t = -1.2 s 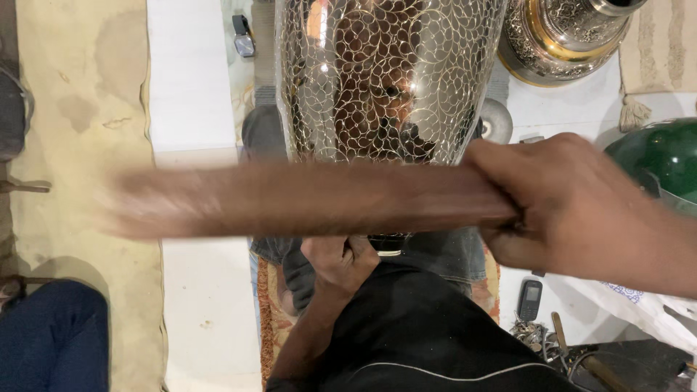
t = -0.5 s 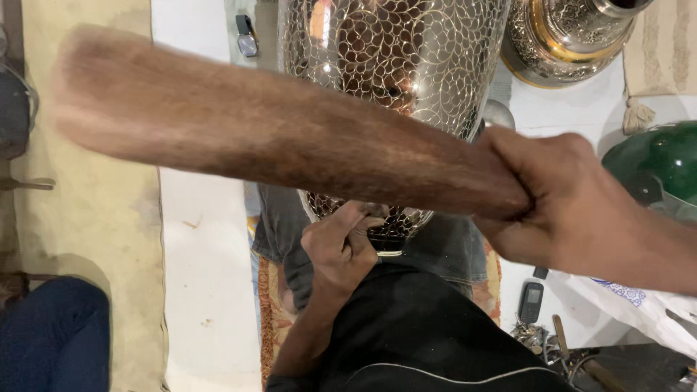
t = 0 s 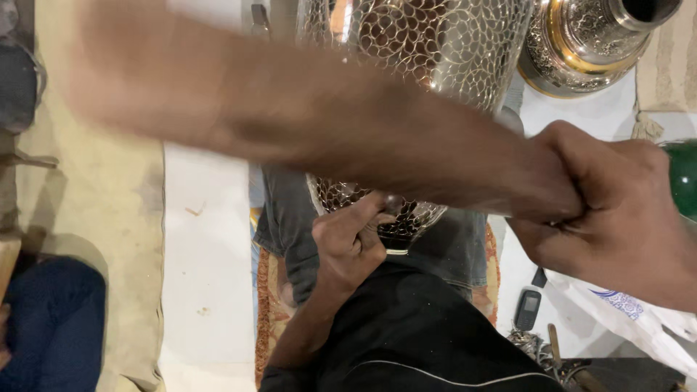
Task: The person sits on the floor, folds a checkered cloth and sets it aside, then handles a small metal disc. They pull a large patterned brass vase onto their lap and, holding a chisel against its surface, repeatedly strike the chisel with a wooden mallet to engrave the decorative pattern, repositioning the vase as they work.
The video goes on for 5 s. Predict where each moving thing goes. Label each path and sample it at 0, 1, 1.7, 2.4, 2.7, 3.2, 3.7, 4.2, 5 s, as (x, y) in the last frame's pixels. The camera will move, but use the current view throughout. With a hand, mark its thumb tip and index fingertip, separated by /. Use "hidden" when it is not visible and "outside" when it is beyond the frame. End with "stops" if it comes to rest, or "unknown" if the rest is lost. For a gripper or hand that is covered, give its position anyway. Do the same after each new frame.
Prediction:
wooden mallet: (332, 122) (374, 194) (395, 193) (426, 98) (479, 90) (428, 185) (541, 184) (485, 186) (483, 171)
small metal chisel: (390, 205) hidden hidden (403, 200) (404, 202) (390, 212) (411, 191) (420, 204) (426, 204)
left hand: (365, 214)/(382, 195) (364, 218)/(380, 208) (365, 213)/(387, 199) (375, 208)/(387, 194) (371, 214)/(389, 191) (369, 209)/(380, 200) (373, 206)/(403, 173) (375, 210)/(419, 194) (374, 216)/(425, 187)
right hand: (514, 221)/(516, 186) (521, 230)/(512, 187) (519, 230)/(527, 192) (504, 218)/(522, 196) (528, 231)/(533, 196) (526, 238)/(537, 209) (456, 245)/(464, 244) (478, 231)/(496, 229) (514, 212)/(517, 198)

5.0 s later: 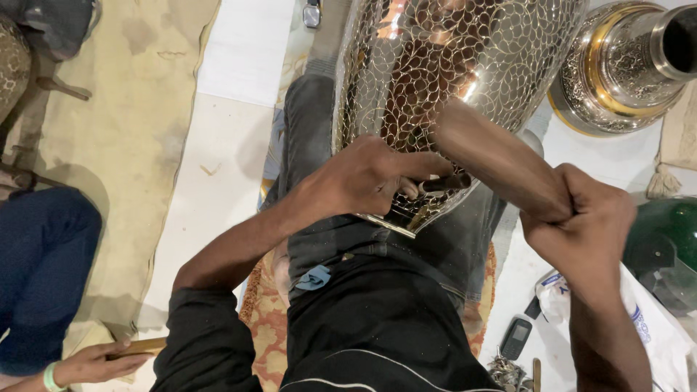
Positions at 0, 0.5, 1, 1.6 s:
wooden mallet: (503, 163) (619, 201) (512, 192) (514, 216)
left hand: (389, 188)/(445, 165) (399, 179)/(454, 173) (408, 176)/(465, 174) (407, 177)/(460, 177)
right hand: (526, 207)/(532, 193) (521, 207)/(533, 214) (518, 217)/(527, 219) (522, 233)/(533, 237)

